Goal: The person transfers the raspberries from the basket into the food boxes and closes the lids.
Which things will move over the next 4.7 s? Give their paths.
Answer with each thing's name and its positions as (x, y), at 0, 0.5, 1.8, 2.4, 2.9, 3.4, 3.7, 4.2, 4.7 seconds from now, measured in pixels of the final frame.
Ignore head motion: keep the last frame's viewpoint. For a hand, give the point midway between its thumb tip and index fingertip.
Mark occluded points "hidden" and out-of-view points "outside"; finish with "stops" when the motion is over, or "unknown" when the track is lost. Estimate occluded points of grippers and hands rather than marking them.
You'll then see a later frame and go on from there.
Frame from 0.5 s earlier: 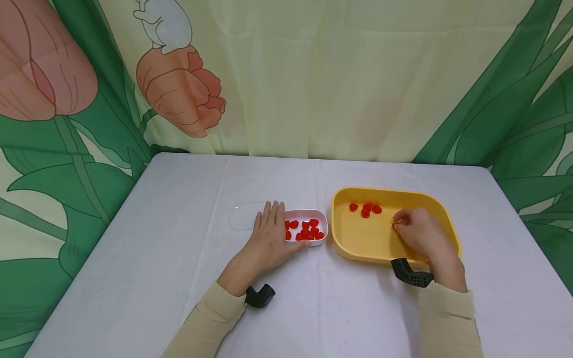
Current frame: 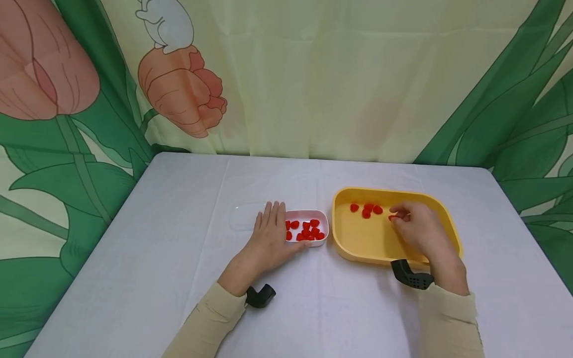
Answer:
red raspberry: (393, 217) (386, 212) (337, 214) (313, 220) (306, 226) hidden hidden hidden hidden
right hand: (395, 219) (387, 211) (337, 217) (314, 223) (305, 226) (318, 218) (334, 210) (358, 206) (372, 210)

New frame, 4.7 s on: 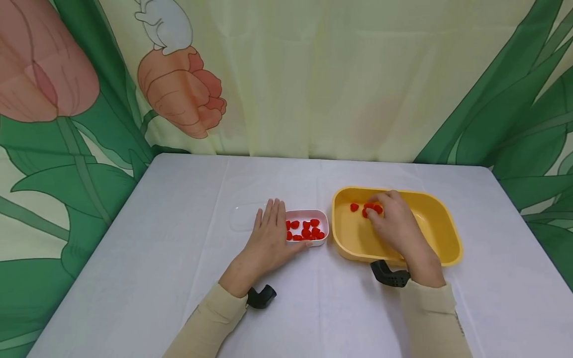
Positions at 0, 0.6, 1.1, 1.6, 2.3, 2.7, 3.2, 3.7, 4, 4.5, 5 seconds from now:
red raspberry: (378, 209) (375, 210) (376, 210) (376, 213) (377, 217) (375, 218) (373, 215) (370, 211) (365, 212) (356, 209) (339, 209)
right hand: (372, 209) (371, 213) (374, 216) (375, 218) (374, 221) (374, 222) (374, 218) (371, 213) (366, 210) (357, 209) (338, 211)

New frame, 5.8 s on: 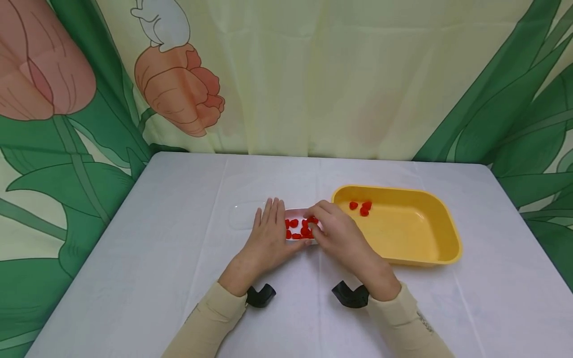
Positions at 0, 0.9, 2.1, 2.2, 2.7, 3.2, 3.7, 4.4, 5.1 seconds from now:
right hand: (310, 224) (314, 218) (362, 201) (362, 201) (361, 204) (359, 210) (360, 214) (366, 219) (364, 217)

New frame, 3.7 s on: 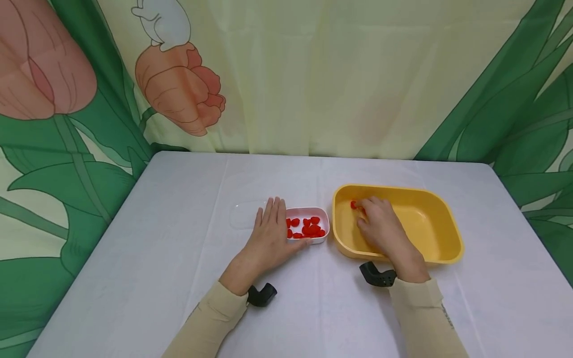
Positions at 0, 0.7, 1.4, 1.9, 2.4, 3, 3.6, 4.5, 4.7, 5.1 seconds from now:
red raspberry: (366, 213) (365, 215) (366, 213) (362, 206) (356, 203) (338, 206) (315, 216) (296, 228) stops
right hand: (361, 214) (367, 218) (365, 216) (361, 208) (356, 204) (337, 207) (314, 219) (300, 227) (304, 225) (318, 215)

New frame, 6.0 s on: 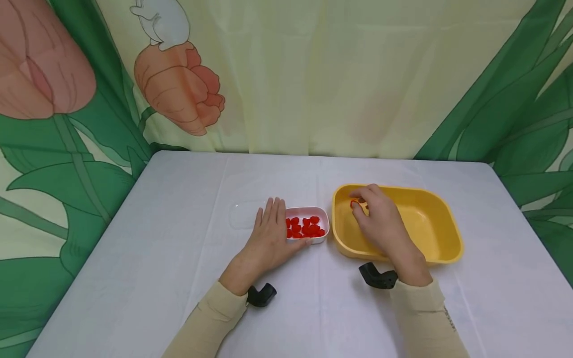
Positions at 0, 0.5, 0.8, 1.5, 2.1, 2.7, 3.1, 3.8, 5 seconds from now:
red raspberry: (373, 205) (373, 205) hidden hidden hidden (374, 213) (372, 208) (359, 207) (307, 220)
right hand: (355, 201) (368, 207) (370, 210) (374, 213) (380, 219) (377, 217) (373, 212) (356, 210) (312, 223)

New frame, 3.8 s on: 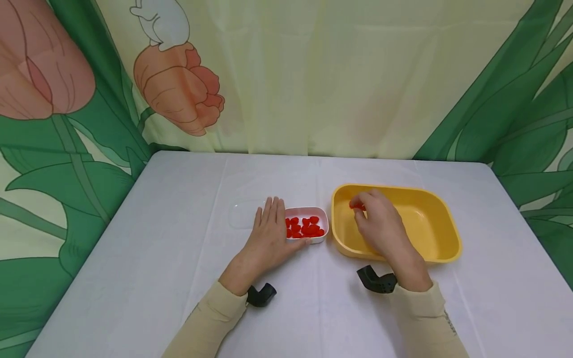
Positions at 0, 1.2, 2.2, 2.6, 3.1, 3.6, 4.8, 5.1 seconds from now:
red raspberry: (358, 207) (306, 221) (298, 226) (300, 228) hidden hidden hidden hidden
right hand: (356, 210) (312, 223) (303, 226) (319, 215) (344, 202) (357, 201) (353, 211) (352, 213)

